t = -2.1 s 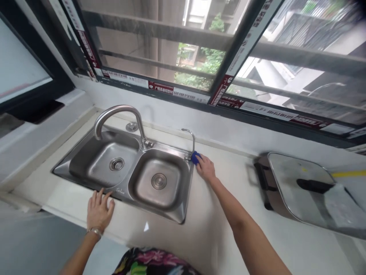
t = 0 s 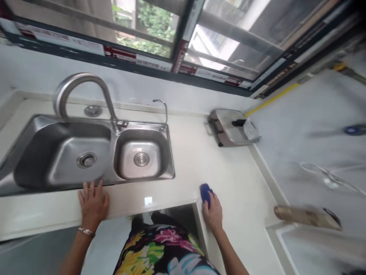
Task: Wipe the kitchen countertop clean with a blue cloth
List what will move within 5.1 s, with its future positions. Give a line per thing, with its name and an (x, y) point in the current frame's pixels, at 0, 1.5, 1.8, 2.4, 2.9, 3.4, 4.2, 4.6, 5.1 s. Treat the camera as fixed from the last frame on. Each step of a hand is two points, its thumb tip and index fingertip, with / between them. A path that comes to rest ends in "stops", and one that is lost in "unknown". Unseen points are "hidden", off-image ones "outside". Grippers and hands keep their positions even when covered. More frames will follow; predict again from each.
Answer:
blue cloth: (206, 192) outside outside outside outside outside outside outside outside
left hand: (106, 194)/(102, 182) (214, 176)/(217, 171) (215, 176)/(219, 170) (220, 178)/(220, 170) (245, 207)/(240, 195) (255, 230)/(257, 220) (252, 227)/(258, 219) (258, 232)/(260, 223) (255, 235)/(261, 226)
right hand: (206, 204)/(209, 194) outside outside outside outside outside outside outside outside

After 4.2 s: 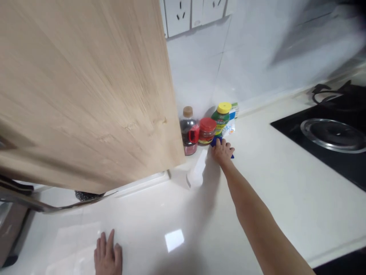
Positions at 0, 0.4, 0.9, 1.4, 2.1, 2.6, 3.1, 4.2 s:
blue cloth: (219, 144) (248, 159) (278, 229) (176, 255) outside outside outside (126, 265)
left hand: (116, 246)/(111, 230) (117, 244)/(112, 230) (122, 246)/(115, 230) (124, 254)/(123, 236) outside/(148, 272) outside outside/(132, 267) (101, 253)/(110, 240)
right hand: (214, 145)/(217, 140) (248, 167)/(251, 156) (277, 242)/(284, 226) outside/(179, 253) outside outside outside/(152, 269) (159, 273)/(166, 253)

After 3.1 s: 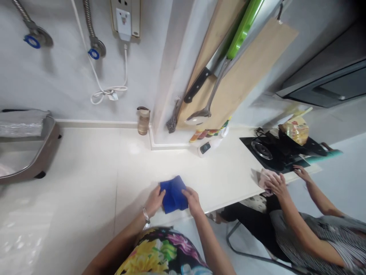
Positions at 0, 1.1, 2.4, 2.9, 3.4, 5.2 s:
blue cloth: (174, 194) (166, 184) (141, 174) (139, 146) (138, 157) (124, 146)
left hand: (168, 190)/(168, 187) (151, 172)/(151, 170) (152, 179)/(152, 167) (147, 148)/(149, 143) (146, 161)/(150, 154) (135, 147)/(133, 140)
right hand: (183, 190)/(181, 190) (193, 185)/(191, 181) (200, 202)/(199, 194) unknown

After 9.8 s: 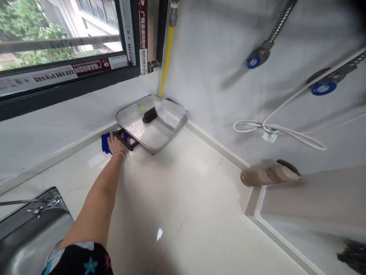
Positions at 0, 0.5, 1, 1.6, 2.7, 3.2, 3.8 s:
blue cloth: (111, 142) (116, 161) (174, 202) outside outside outside (277, 266)
left hand: (129, 139)/(122, 134) (131, 162)/(126, 151) (185, 217)/(186, 198) outside (214, 230)/(218, 214) (214, 231)/(227, 219) (213, 229)/(222, 216)

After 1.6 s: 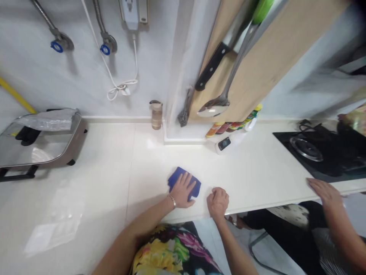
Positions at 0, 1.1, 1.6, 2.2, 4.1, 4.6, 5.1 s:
blue cloth: (184, 183) (220, 195) (209, 164) (187, 158) (154, 144) (151, 146) (161, 137)
left hand: (196, 202)/(196, 182) (150, 173)/(148, 163) (151, 173)/(148, 160) (150, 173)/(149, 161) (163, 145)/(161, 135) (158, 142)/(156, 138) (161, 140)/(163, 129)
right hand: (214, 195)/(213, 192) (211, 190)/(214, 180) (202, 157)/(206, 153) (179, 152)/(185, 146) unknown

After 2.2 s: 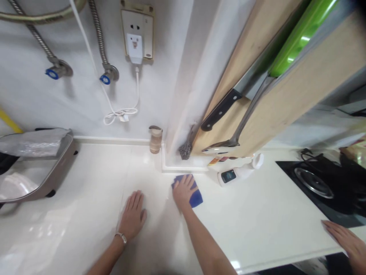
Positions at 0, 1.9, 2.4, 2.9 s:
blue cloth: (188, 191) (151, 171) (148, 174) (160, 163)
left hand: (144, 210)/(144, 194) (161, 173)/(160, 161) (156, 169)/(154, 164) (160, 166)/(162, 154)

